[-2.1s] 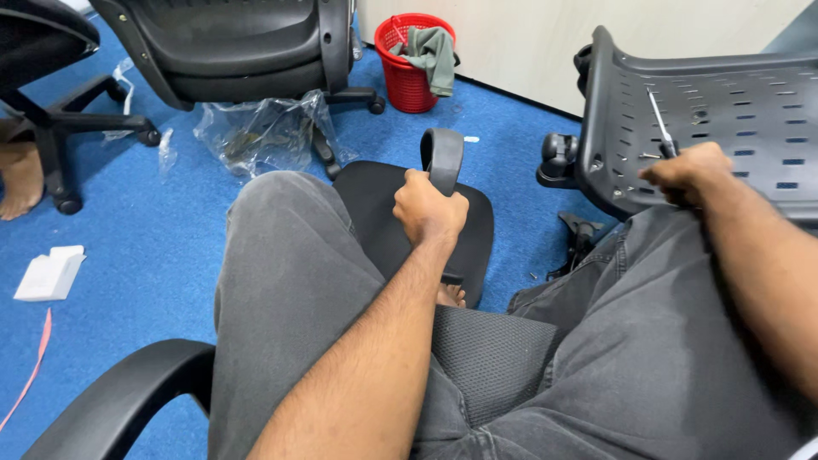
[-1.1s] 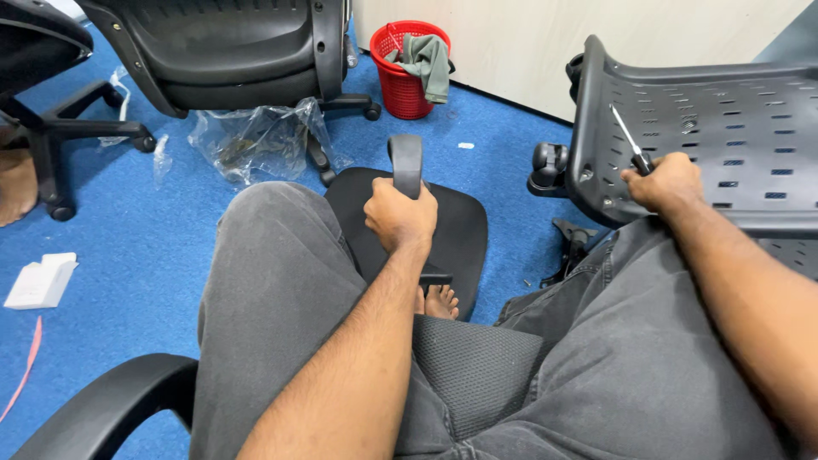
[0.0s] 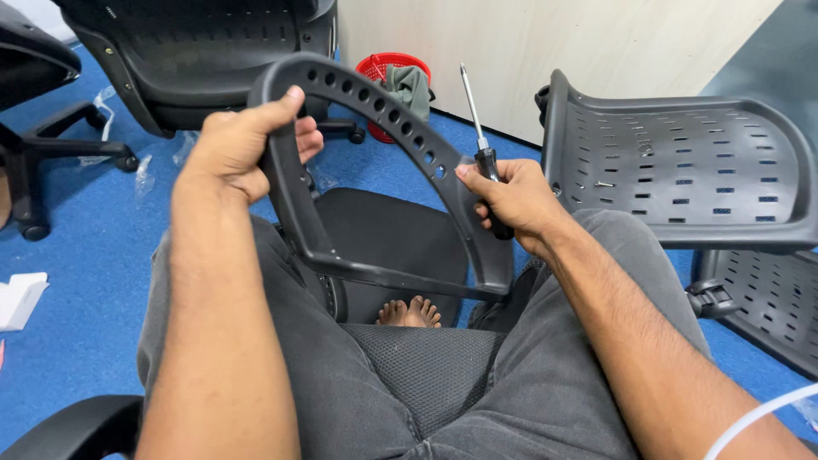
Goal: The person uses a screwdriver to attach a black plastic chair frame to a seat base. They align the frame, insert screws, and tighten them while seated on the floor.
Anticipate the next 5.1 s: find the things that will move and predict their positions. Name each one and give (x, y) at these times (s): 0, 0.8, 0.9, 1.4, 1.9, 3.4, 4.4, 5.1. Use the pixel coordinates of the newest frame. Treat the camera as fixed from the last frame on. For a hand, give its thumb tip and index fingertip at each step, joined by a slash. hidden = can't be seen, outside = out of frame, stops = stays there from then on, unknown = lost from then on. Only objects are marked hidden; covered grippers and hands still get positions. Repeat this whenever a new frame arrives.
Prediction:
black plastic armrest frame: (415, 138) (412, 135) (416, 140) (418, 152) (425, 168) (451, 198) (452, 191) (455, 185)
black-handled screwdriver: (484, 151) (479, 142) (483, 142) (482, 133) (498, 152) (385, 162) (411, 170) (444, 141)
left hand: (294, 93)/(297, 111) (259, 93)/(271, 113) (265, 99)/(278, 120) (286, 117)/(288, 137) (320, 148)/(325, 174) (339, 142)/(360, 186) (365, 162)/(366, 179) (368, 158)/(372, 170)
right hand: (459, 170)/(469, 192) (466, 171)/(476, 178) (468, 172)/(482, 180) (472, 161)/(494, 167) (494, 182)/(514, 190) (364, 164)/(365, 183) (381, 158)/(380, 178) (461, 154)/(476, 137)

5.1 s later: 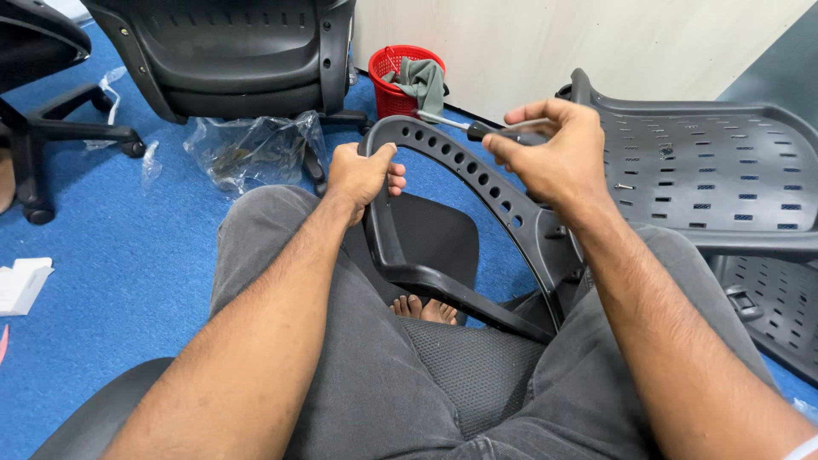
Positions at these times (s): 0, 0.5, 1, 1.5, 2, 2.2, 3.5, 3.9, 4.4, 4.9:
black plastic armrest frame: (479, 176) (480, 179) (480, 180) (482, 179) (482, 175) (482, 169) (501, 164) (499, 164) (502, 158) (504, 159)
black-handled screwdriver: (476, 129) (456, 139) (456, 143) (457, 141) (463, 134) (465, 121) (492, 111) (491, 116) (501, 108) (494, 116)
small metal screw: hidden hidden hidden hidden (396, 141) (399, 139) (418, 127) (415, 128) (417, 117) (418, 117)
left hand: (392, 146)/(394, 159) (393, 148)/(394, 163) (393, 149)/(393, 164) (392, 151)/(394, 165) (394, 145)/(392, 157) (399, 152)/(394, 156) (416, 138)/(410, 147) stops
right hand: (494, 143)/(509, 126) (475, 136)/(484, 127) (474, 137)/(485, 127) (475, 139)/(487, 130) (483, 140)/(504, 107) (508, 99)/(519, 99) (522, 109)/(562, 79) (519, 111)/(549, 79) (528, 111)/(547, 80) (531, 139)/(540, 98)

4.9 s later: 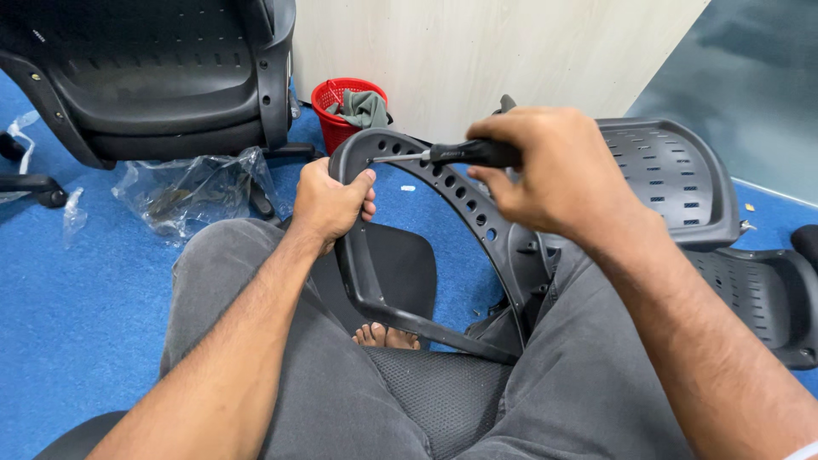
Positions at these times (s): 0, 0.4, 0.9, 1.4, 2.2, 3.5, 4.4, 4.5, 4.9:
black plastic armrest frame: (455, 189) (455, 189) (452, 186) (447, 188) (436, 177) (404, 148) (470, 203) (471, 203) (415, 153)
right hand: (474, 173)/(478, 137) (475, 160)/(481, 144) (473, 178)/(479, 151) (456, 155)/(474, 151) (455, 169)/(454, 149) (453, 181)/(462, 168) (460, 158)/(469, 147) (457, 159)/(467, 152) (449, 184)/(459, 175)

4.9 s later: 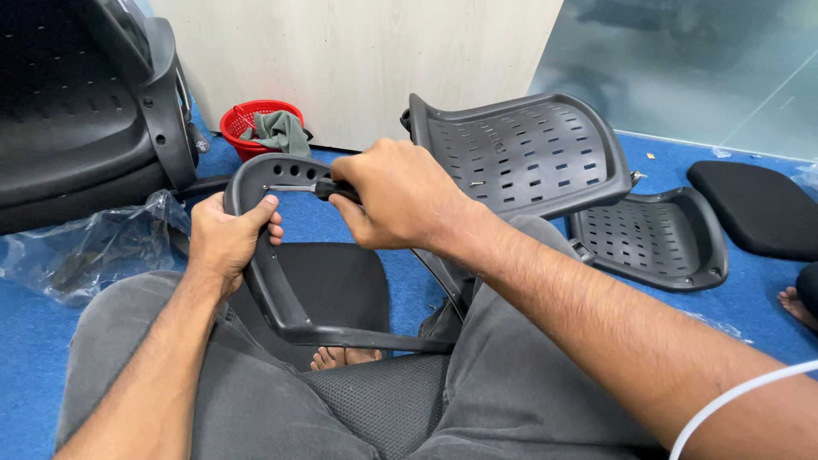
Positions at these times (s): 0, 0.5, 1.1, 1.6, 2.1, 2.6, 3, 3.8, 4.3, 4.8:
black plastic armrest frame: (313, 174) (344, 198) (363, 213) (363, 211) (361, 210) (353, 218) (339, 214) (302, 193) (324, 204) (336, 206)
black-handled screwdriver: (325, 188) (376, 228) (488, 176) (470, 188) (465, 181) (445, 162) (390, 191) (324, 204) (281, 229) (302, 230)
left hand: (275, 199)/(272, 204) (270, 204)/(266, 212) (278, 213)/(279, 215) (282, 211)/(284, 214) (278, 210)/(280, 213) (263, 208)/(267, 217) (269, 229)/(262, 229) (243, 212)/(243, 223) (243, 217)/(245, 222) (266, 243)/(258, 227)
right hand: (341, 205)/(351, 193) (386, 239)/(402, 228) (476, 197)/(484, 201) (464, 207)/(479, 203) (466, 199)/(480, 198) (432, 188)/(437, 191) (370, 224)/(371, 223) (304, 235)/(305, 236) (265, 263)/(268, 261) (276, 260)/(277, 259)

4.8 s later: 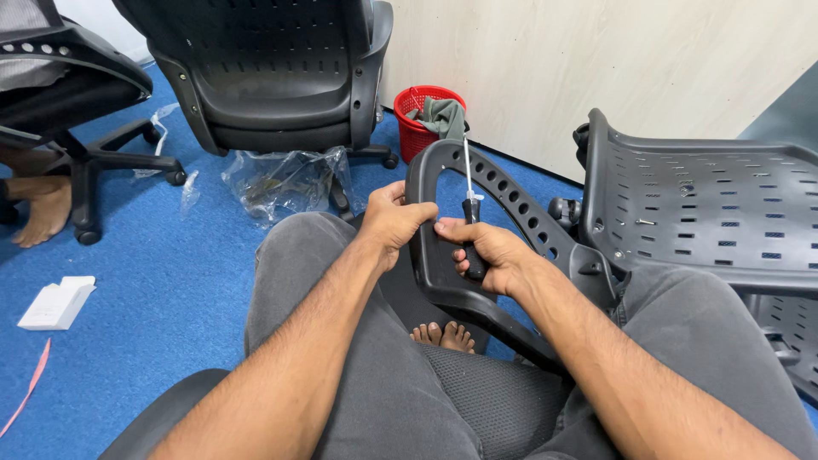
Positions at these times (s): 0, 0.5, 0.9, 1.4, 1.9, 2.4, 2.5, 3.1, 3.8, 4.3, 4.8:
black plastic armrest frame: (507, 194) (506, 188) (518, 196) (516, 192) (514, 190) (510, 190) (505, 184) (511, 185) (500, 178) stops
black-handled screwdriver: (470, 207) (510, 198) (539, 197) (520, 208) (519, 208) (515, 203) (514, 199) (517, 194) (510, 199) (522, 200) (528, 199)
small metal screw: (436, 221) (438, 221) (439, 221) (441, 221) (440, 220) (435, 222) (436, 220) (450, 210) (454, 216) (470, 215) (476, 214)
left hand: (436, 209)/(431, 194) (450, 218)/(441, 199) (443, 206)/(439, 194) (442, 208)/(438, 193) (446, 211)/(439, 195) (434, 211)/(434, 196) (433, 211)/(433, 196) (437, 205)/(437, 192) (443, 178)/(435, 193) (441, 184)/(434, 190) (442, 190)/(433, 191)
right hand: (440, 227)/(440, 227) (510, 214)/(511, 220) (564, 185)/(579, 175) (542, 198)/(558, 193) (543, 199)/(558, 196) (550, 181)/(558, 171) (545, 184)/(551, 162) (552, 173)/(566, 170) (534, 196)/(552, 166) (546, 190)/(556, 168) (548, 198)/(552, 173)

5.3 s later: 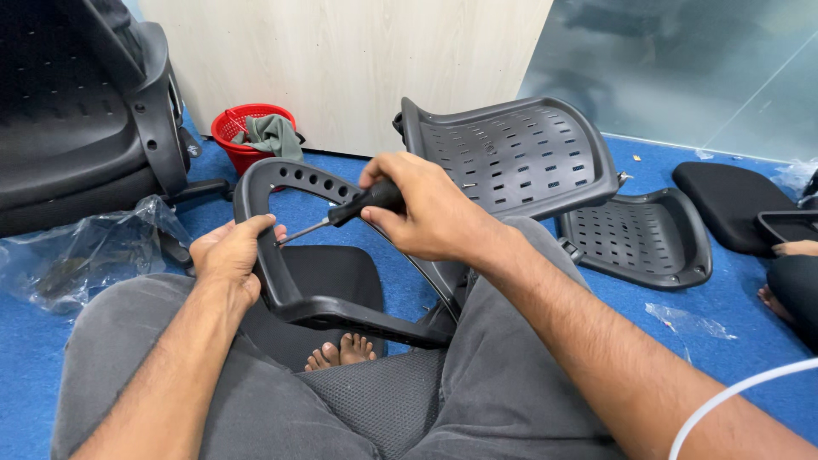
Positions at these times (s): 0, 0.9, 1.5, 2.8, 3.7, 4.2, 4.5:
black-handled screwdriver: (339, 215) (340, 211) (334, 204) (335, 210) (343, 229) (341, 227) (349, 232)
left hand: (271, 217)/(267, 216) (273, 217)/(271, 214) (275, 213)/(271, 211) (269, 218)/(265, 213) (213, 200)/(258, 206) stops
right hand: (358, 211)/(368, 184) (344, 186)/(362, 172) (344, 177)/(362, 170) (357, 216)/(366, 195) (360, 224)/(365, 212) (361, 233)/(354, 210) (367, 241)/(368, 235)

